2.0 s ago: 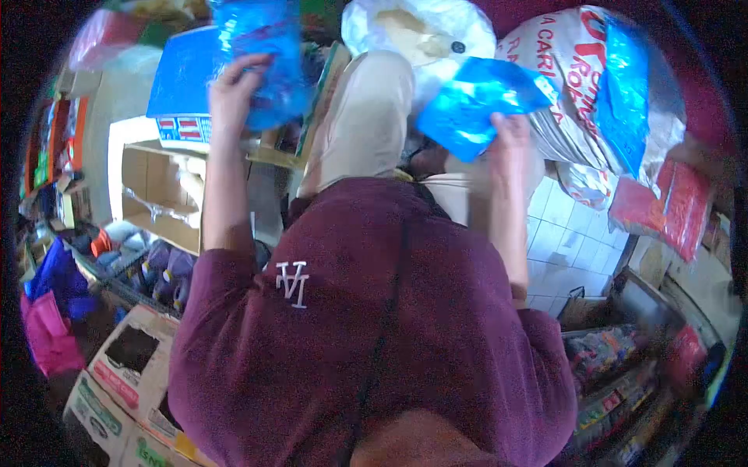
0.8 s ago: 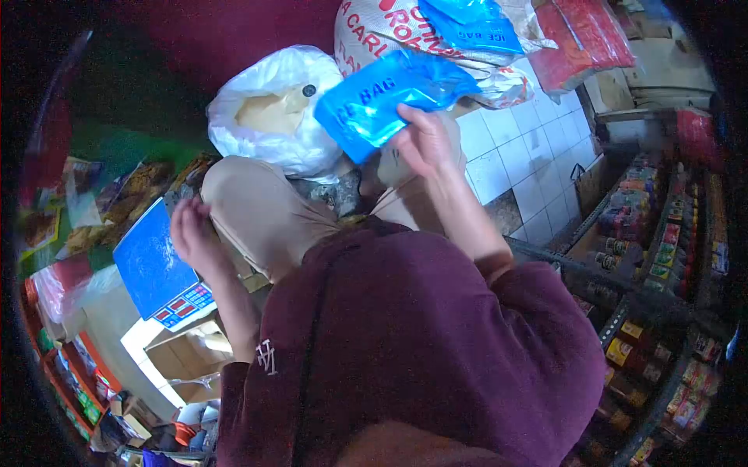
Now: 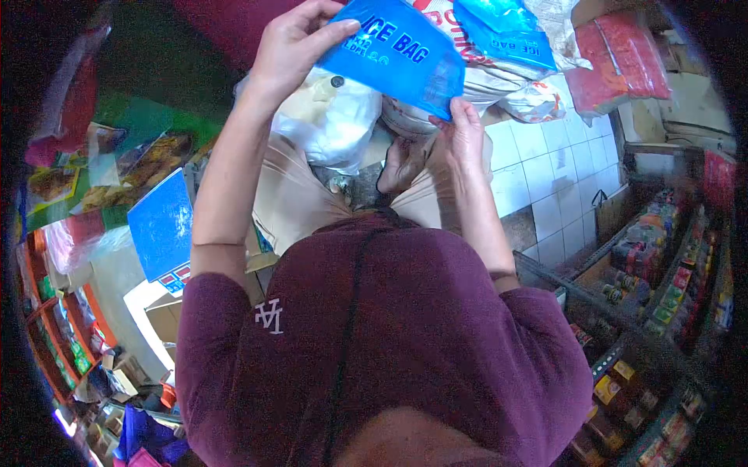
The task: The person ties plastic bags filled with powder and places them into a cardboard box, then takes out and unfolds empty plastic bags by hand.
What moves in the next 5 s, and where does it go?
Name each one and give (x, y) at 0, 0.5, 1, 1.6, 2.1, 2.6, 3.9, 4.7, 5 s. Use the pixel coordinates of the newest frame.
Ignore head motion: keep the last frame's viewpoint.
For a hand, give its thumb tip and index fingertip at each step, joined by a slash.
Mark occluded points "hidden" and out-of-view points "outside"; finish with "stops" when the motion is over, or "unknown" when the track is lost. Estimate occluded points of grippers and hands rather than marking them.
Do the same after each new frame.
blue ICE BAG wrapper: (395, 56) (411, 55) (411, 53) (422, 51) hidden hidden (271, 171) (249, 284) (214, 295)
bundle of clear plastic bags: hidden hidden hidden hidden hidden hidden (493, 61) (340, 30) (361, 36)
left hand: (346, 27)/(347, 17) outside/(408, 2) outside outside unknown
right hand: (454, 100)/(451, 101) (443, 90)/(432, 75) (440, 92)/(435, 78) (435, 91)/(425, 82) unknown

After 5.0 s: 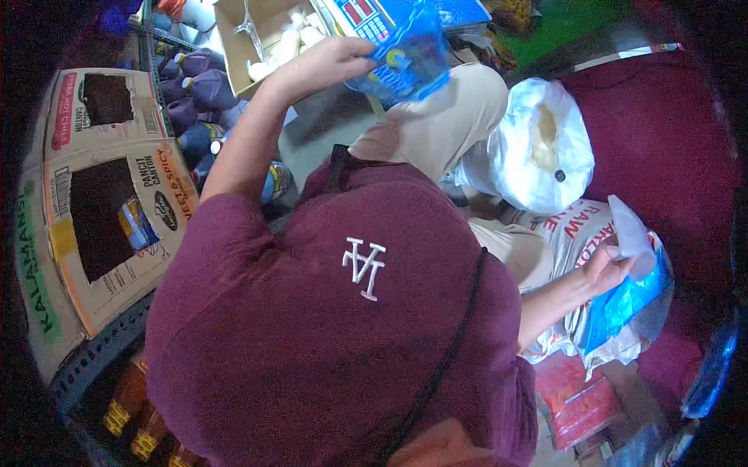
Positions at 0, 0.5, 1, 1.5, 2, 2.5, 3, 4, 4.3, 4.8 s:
blue ICE BAG wrapper: (403, 61) (114, 169) (127, 211) hidden hidden hidden hidden hidden hidden hidden
bundle of clear plastic bags: (631, 236) (621, 181) (624, 279) (603, 321) (603, 357) (606, 332) (620, 324) (622, 320) (604, 318) (604, 327)
blue ICE BAG wrapper: (604, 325) (604, 325) (604, 325) (604, 325) (604, 325) (604, 325) (580, 318) (585, 372) (577, 367) (581, 363)
left hand: (364, 65)/(371, 57) (93, 150)/(89, 130) (136, 139)/(135, 144) (510, 127)/(524, 115) (590, 271)/(601, 273) (616, 331)/(617, 332) (627, 320)/(624, 319) (630, 321)/(628, 324) (612, 321)/(615, 322) (609, 342)/(613, 336)
right hand: (635, 258)/(641, 241) (630, 198)/(633, 186) (627, 294)/(634, 282) (604, 335)/(614, 333) (603, 377)/(609, 370) (614, 351)/(621, 344) (596, 337)/(593, 342) (569, 398)/(571, 401) stops

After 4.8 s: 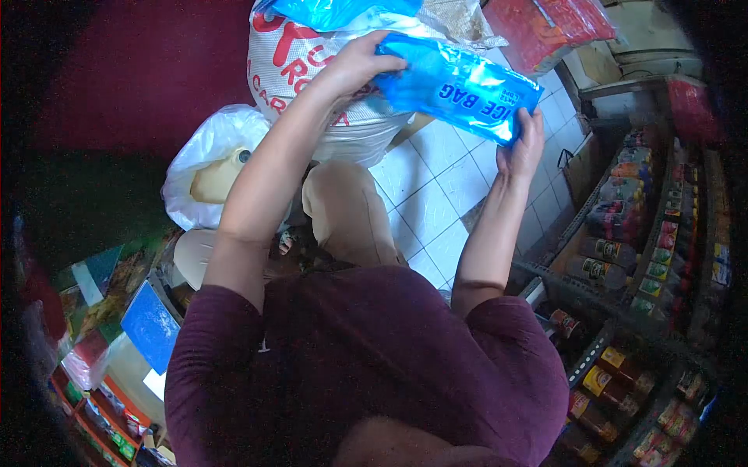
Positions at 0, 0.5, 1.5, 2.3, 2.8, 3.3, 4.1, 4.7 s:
blue ICE BAG wrapper: (460, 88) (444, 113) (458, 157) (434, 146) (432, 144) (431, 144) (437, 149) (436, 148)
left hand: (406, 60)/(404, 39) (371, 89)/(380, 85) (384, 152)/(387, 153) (383, 159)/(390, 156) (376, 146)/(382, 149) (369, 143)/(374, 147) (366, 143)/(364, 139) (372, 152)/(376, 144)
right hand: (526, 108)/(522, 98) (528, 122)/(530, 119) (517, 155)/(523, 154) (494, 146)/(499, 145) (500, 145)/(500, 149) (499, 145)/(500, 145) (509, 149)/(504, 152) (507, 144)/(497, 150)

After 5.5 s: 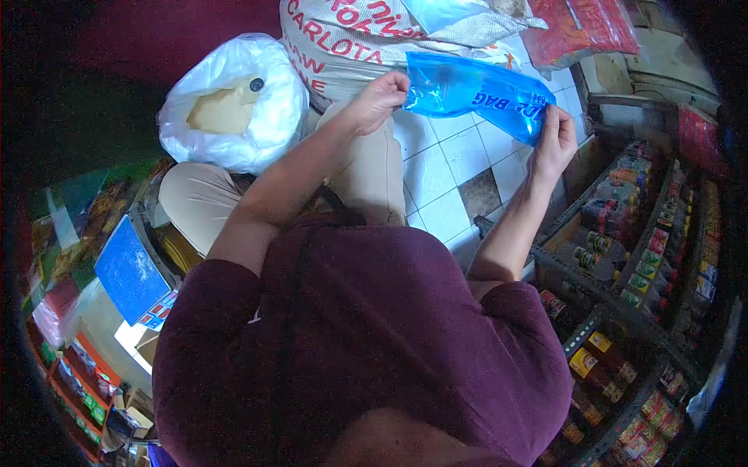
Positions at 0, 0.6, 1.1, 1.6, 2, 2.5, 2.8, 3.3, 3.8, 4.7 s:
blue ICE BAG wrapper: (479, 93) (468, 98) (467, 101) (448, 98) (437, 92) (420, 77) (404, 80) (448, 64) (455, 90) (493, 146)
left hand: (408, 96)/(410, 86) (419, 101)/(430, 95) (421, 105)/(429, 98) (405, 105)/(416, 85) (398, 100)/(409, 75) (390, 92)/(403, 71) (407, 65)/(431, 55) (402, 74)/(414, 56) (455, 112)/(471, 90) (382, 5)/(389, 7)
right hand: (555, 108)/(547, 108) (538, 103)/(536, 103) (532, 95)/(539, 95) (530, 92)/(537, 88) (528, 71)/(535, 70) (479, 27)/(481, 12) (414, 39)/(410, 10) (569, 21)/(579, 7) (514, 6)/outside (501, 178)/(510, 177)

